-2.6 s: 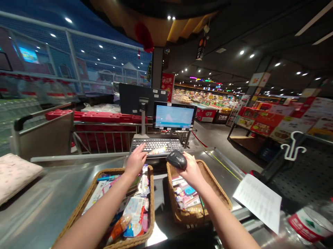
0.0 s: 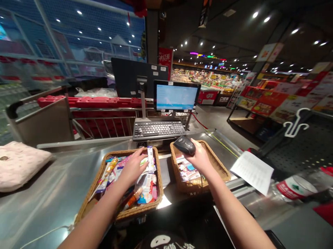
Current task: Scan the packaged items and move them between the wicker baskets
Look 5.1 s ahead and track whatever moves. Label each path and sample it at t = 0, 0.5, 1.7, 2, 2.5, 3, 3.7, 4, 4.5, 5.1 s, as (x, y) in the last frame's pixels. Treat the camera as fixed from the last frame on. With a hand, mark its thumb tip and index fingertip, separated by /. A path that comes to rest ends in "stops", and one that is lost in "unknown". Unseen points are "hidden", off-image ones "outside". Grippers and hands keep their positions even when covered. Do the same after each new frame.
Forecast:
black handheld barcode scanner: (185, 145) (205, 142) (210, 137) (209, 138) (208, 139) (212, 140) (209, 137) (203, 140) (192, 144) (175, 149)
long white and purple candy pack: hidden (189, 155) hidden hidden hidden (190, 156) (192, 134) (186, 132) (172, 132) (153, 137)
left hand: (147, 162)/(148, 157) (184, 157)/(184, 155) (192, 155)/(193, 154) (195, 159)/(197, 158) (191, 173)/(194, 168) (195, 168)/(195, 167) (189, 141)/(188, 144) (182, 138)/(181, 141) (169, 139)/(167, 143) (149, 146)/(147, 149)
right hand: (185, 154)/(185, 145) (205, 149)/(206, 140) (211, 143)/(211, 136) (210, 144)/(210, 136) (209, 145)/(209, 138) (212, 146)/(212, 139) (210, 145)/(211, 135) (204, 148)/(204, 138) (193, 153)/(191, 144) (178, 157)/(175, 149)

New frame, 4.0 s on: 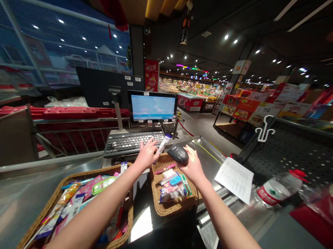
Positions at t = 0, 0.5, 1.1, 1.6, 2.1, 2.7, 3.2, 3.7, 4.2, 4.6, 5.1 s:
black handheld barcode scanner: (178, 154) (164, 161) (144, 168) (126, 181) (122, 183) (163, 164) (187, 159) (193, 154) (193, 152) (191, 152) (178, 155)
long white and purple candy pack: (163, 145) (146, 147) (123, 154) (99, 180) (80, 210) stops
small blue candy pack: (175, 181) (175, 181) (175, 181) (175, 181) (175, 181) (175, 181) (175, 181) (175, 181) (178, 177) (175, 162) (162, 153)
left hand: (158, 153)/(157, 156) (142, 156)/(140, 160) (116, 166)/(115, 170) (89, 191)/(88, 196) (72, 210)/(73, 210) (132, 182)/(134, 176) (173, 186)/(176, 174) (175, 189)/(179, 176) (177, 178)/(179, 173) (173, 162)/(173, 162) (155, 156)/(157, 155)
right hand: (179, 163)/(179, 152) (166, 171)/(164, 161) (147, 179)/(143, 169) (131, 192)/(124, 182) (126, 193)/(120, 185) (163, 174)/(163, 163) (188, 168)/(188, 156) (194, 162)/(193, 152) (194, 159)/(194, 149) (191, 160)/(192, 150) (179, 163)/(180, 153)

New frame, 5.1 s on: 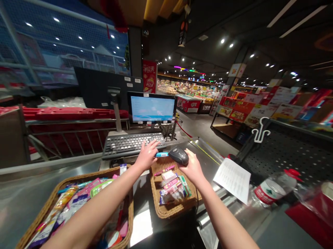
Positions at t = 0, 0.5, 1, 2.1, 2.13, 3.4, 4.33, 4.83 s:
black handheld barcode scanner: (178, 156) (164, 161) (152, 167) (120, 184) (119, 184) (115, 186) (189, 162) (189, 159)
small blue candy pack: (162, 154) (148, 151) (136, 153) (91, 178) (87, 179) hidden (72, 214) (72, 214)
left hand: (155, 157)/(158, 156) (138, 155)/(140, 155) (125, 159)/(126, 158) (76, 189)/(77, 188) (73, 191)/(74, 191) (94, 199)/(95, 192) (172, 197)/(175, 188) unknown
right hand: (180, 164)/(180, 154) (166, 170)/(165, 162) (155, 176)/(153, 166) (124, 195)/(119, 187) (123, 195)/(118, 188) (120, 198)/(115, 187) (190, 172)/(189, 160) (190, 169)/(191, 156)

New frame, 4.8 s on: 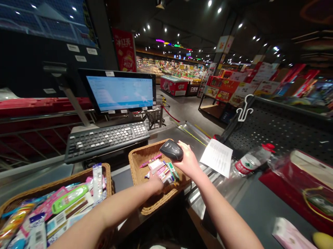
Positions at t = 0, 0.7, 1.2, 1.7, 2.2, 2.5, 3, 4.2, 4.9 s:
black handheld barcode scanner: (172, 151) (172, 150) (171, 147) (163, 148) (155, 150) (149, 153) (133, 160) (76, 196) (103, 186)
long white and purple candy pack: hidden (160, 168) (154, 144) (145, 136) (135, 133) (129, 133) (112, 139) (66, 185) (67, 186)
right hand: (173, 161)/(173, 147) (173, 160)/(173, 148) (171, 157)/(173, 144) (164, 157)/(165, 144) (157, 161)/(155, 149) (151, 163)/(149, 153) (137, 172)/(133, 161) (85, 208)/(75, 201) (110, 198)/(104, 186)

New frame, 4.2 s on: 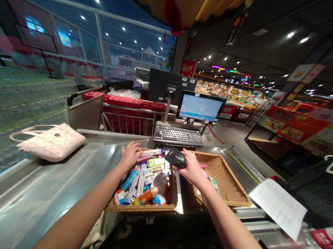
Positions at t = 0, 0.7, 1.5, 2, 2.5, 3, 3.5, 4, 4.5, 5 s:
black handheld barcode scanner: (176, 158) (187, 161) (235, 166) (234, 164) (237, 162) (237, 164) (238, 164) (238, 164) (237, 162) (235, 161)
pink and white snack pack: (199, 182) (199, 182) (199, 182) (199, 182) (199, 182) (202, 182) (202, 176) (203, 173) (206, 168) (208, 159)
left hand: (141, 151)/(142, 154) (159, 152)/(160, 151) (211, 182)/(209, 176) (208, 189)/(213, 184) (208, 190)/(210, 184) (208, 189)/(210, 183) (205, 177)/(207, 174) (206, 172)/(210, 169) (206, 166)/(207, 164) (207, 158)/(210, 156)
right hand: (179, 167)/(175, 160) (190, 170)/(187, 161) (235, 174)/(235, 164) (236, 172)/(235, 162) (237, 170)/(238, 161) (239, 172)/(239, 163) (239, 172)/(239, 163) (239, 172)/(239, 162) (238, 170)/(237, 161) (236, 169)/(236, 159)

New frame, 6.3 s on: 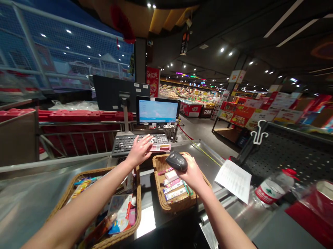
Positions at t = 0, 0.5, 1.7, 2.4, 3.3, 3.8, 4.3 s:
black handheld barcode scanner: (177, 162) (162, 169) (138, 181) (179, 169) (197, 153) stops
pink and white snack pack: (160, 147) (139, 151) (100, 179) (92, 181) stops
left hand: (150, 152)/(153, 147) (127, 158)/(130, 152) (87, 189)/(86, 178) (154, 173)/(155, 165) (175, 183)/(172, 174) (178, 186)/(175, 176) (177, 187)/(173, 174)
right hand: (178, 170)/(176, 161) (164, 178)/(161, 167) (141, 191)/(138, 181) (179, 177)/(179, 166) (198, 160)/(197, 151) (196, 161)/(194, 152) (197, 161)/(195, 153)

